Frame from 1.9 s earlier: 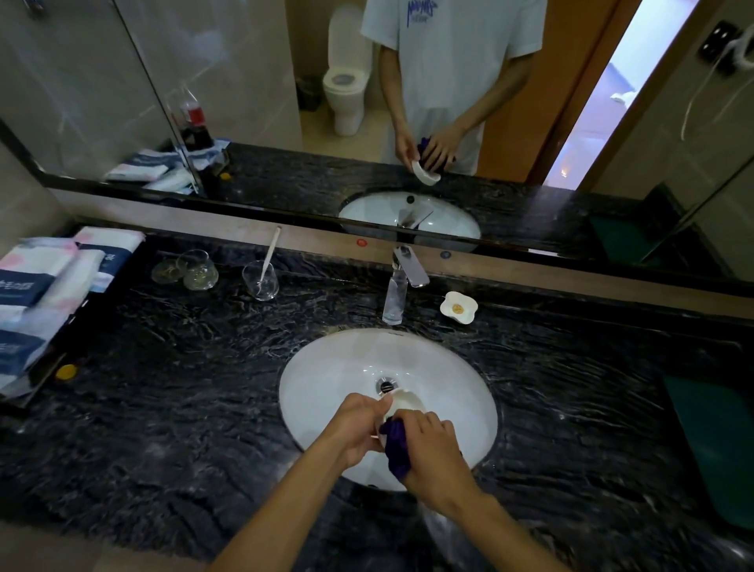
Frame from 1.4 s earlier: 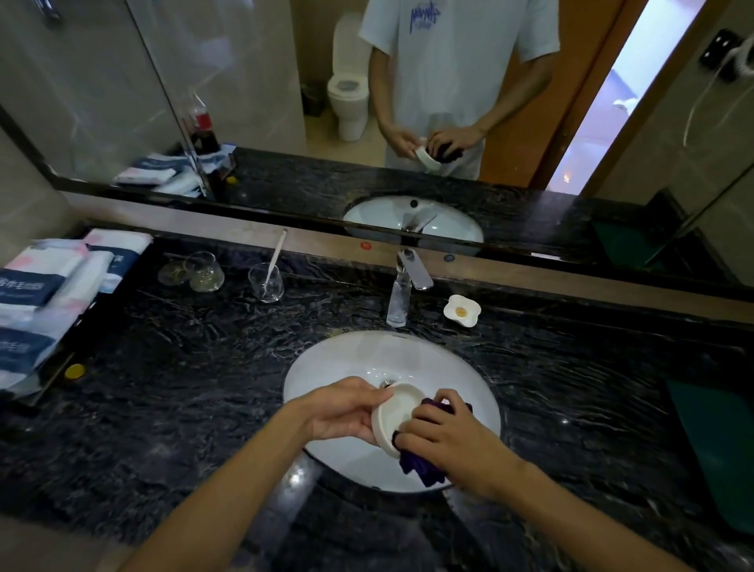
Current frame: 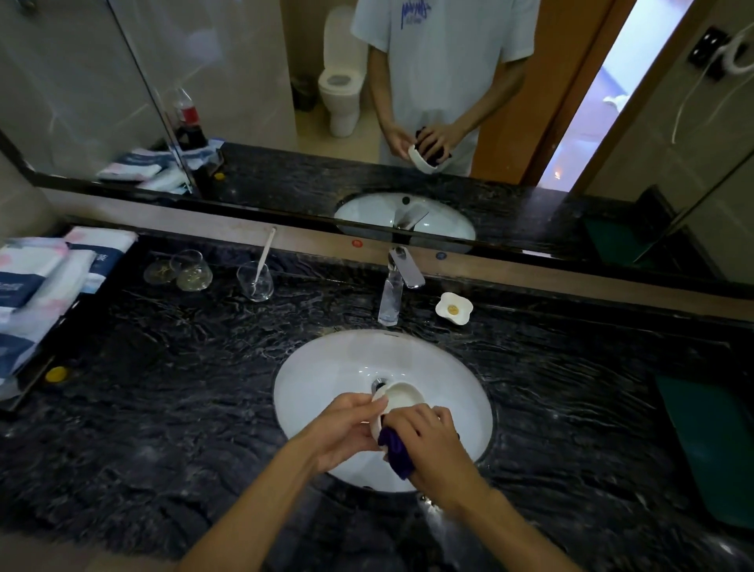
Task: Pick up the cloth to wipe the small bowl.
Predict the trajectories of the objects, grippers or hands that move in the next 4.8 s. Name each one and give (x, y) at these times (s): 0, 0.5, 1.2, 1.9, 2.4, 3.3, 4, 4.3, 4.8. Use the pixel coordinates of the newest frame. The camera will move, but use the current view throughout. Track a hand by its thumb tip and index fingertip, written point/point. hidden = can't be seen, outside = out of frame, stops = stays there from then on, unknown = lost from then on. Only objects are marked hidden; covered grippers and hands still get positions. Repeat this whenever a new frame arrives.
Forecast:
small white bowl: (397, 403) (395, 401) (388, 405) (382, 415) (396, 396) (369, 432) (383, 405) (388, 408) (401, 419)
purple cloth: (397, 452) (403, 442) (406, 441) (416, 443) (386, 441) (411, 427) (414, 387) (421, 395) (404, 374)
left hand: (391, 400)/(399, 415) (394, 389)/(402, 405) (387, 388)/(396, 404) (386, 392)/(398, 402) (384, 398)/(390, 416) (369, 406)/(389, 412) (366, 378)/(388, 385) (381, 398)/(393, 399) (383, 407)/(390, 419)
right hand: (401, 478)/(382, 435) (400, 459)/(387, 423) (413, 460)/(387, 428) (417, 442)/(388, 444) (383, 456)/(374, 423) (399, 403)/(399, 395) (407, 395)/(406, 366) (411, 400)/(412, 372) (407, 392)/(392, 362)

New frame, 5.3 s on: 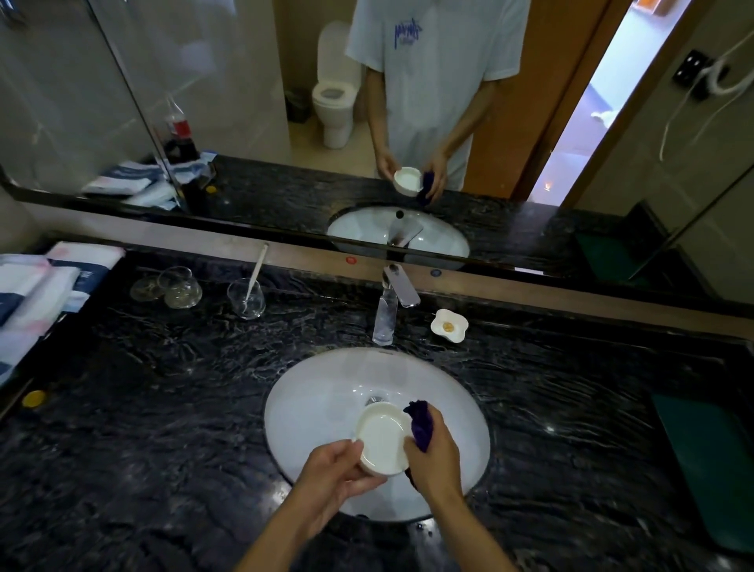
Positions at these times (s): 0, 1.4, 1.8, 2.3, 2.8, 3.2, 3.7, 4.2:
small white bowl: (384, 439) (395, 482) (384, 448) (389, 481) (384, 450) (382, 459) (388, 468) (406, 443)
purple cloth: (419, 427) (391, 426) (420, 429) (404, 433) (416, 424) (414, 433) (407, 423) (442, 440)
left hand: (366, 446)/(377, 454) (373, 465)/(372, 484) (361, 459)/(367, 473) (369, 476)/(365, 489) (362, 465)/(367, 479) (365, 467)/(365, 484) (362, 446)/(353, 464) (378, 434)/(375, 457)
right hand: (412, 444)/(413, 406) (403, 446)/(377, 412) (412, 450)/(409, 406) (411, 460)/(389, 419) (411, 448)/(402, 404) (415, 457)/(399, 413) (403, 440)/(389, 411) (451, 416)/(413, 410)

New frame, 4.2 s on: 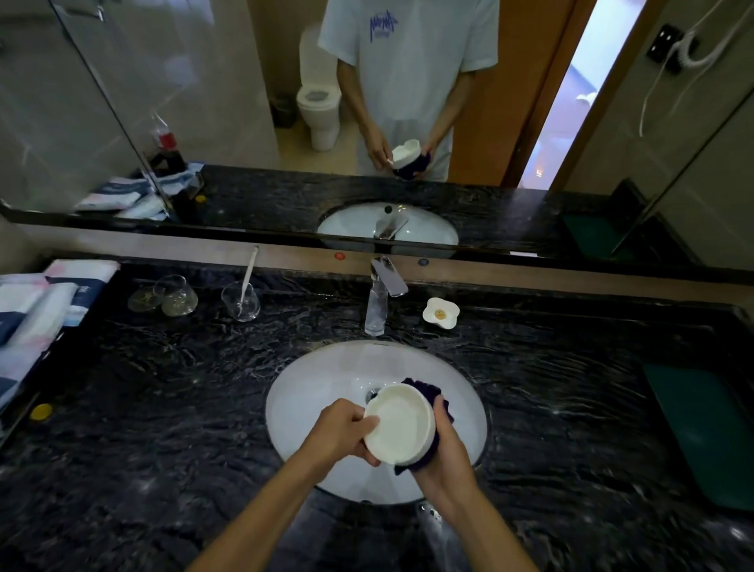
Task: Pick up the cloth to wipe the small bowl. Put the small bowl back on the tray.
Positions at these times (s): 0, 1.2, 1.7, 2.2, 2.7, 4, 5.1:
small white bowl: (399, 425) (388, 438) (397, 444) (384, 427) (387, 445) (411, 424) (415, 432)
purple cloth: (432, 419) (433, 451) (416, 398) (420, 405) (398, 394) (549, 435) (568, 418)
left hand: (371, 418)/(370, 440) (356, 418)/(349, 441) (375, 414)/(374, 447) (362, 435)/(369, 441) (372, 420)/(389, 430) (391, 429)/(407, 426) (393, 441)/(409, 436)
right hand: (439, 395)/(404, 393) (422, 401)/(413, 418) (403, 415)/(398, 398) (404, 416)/(403, 392) (396, 415)/(380, 390) (552, 407)/(550, 413) (559, 419)/(555, 406)

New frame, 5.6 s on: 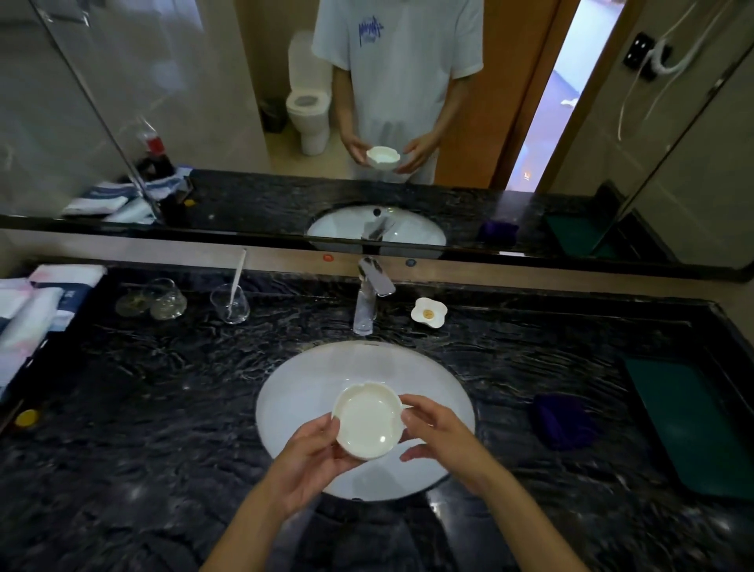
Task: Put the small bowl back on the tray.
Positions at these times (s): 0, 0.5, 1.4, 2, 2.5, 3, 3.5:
small white bowl: (368, 421) (352, 440) (555, 479) (637, 479) (730, 445) (708, 412) (698, 414)
left hand: (350, 416)/(363, 416) (326, 429)/(340, 433) (525, 471)/(537, 473) (604, 461)/(615, 465) (700, 431)/(705, 424) (691, 405)/(683, 394) (681, 409)/(671, 400)
right hand: (404, 414)/(397, 402) (378, 441)/(373, 426) (589, 490)/(577, 468) (666, 499)/(658, 478) outside/(744, 440) (742, 423)/(727, 410) (730, 422)/(717, 413)

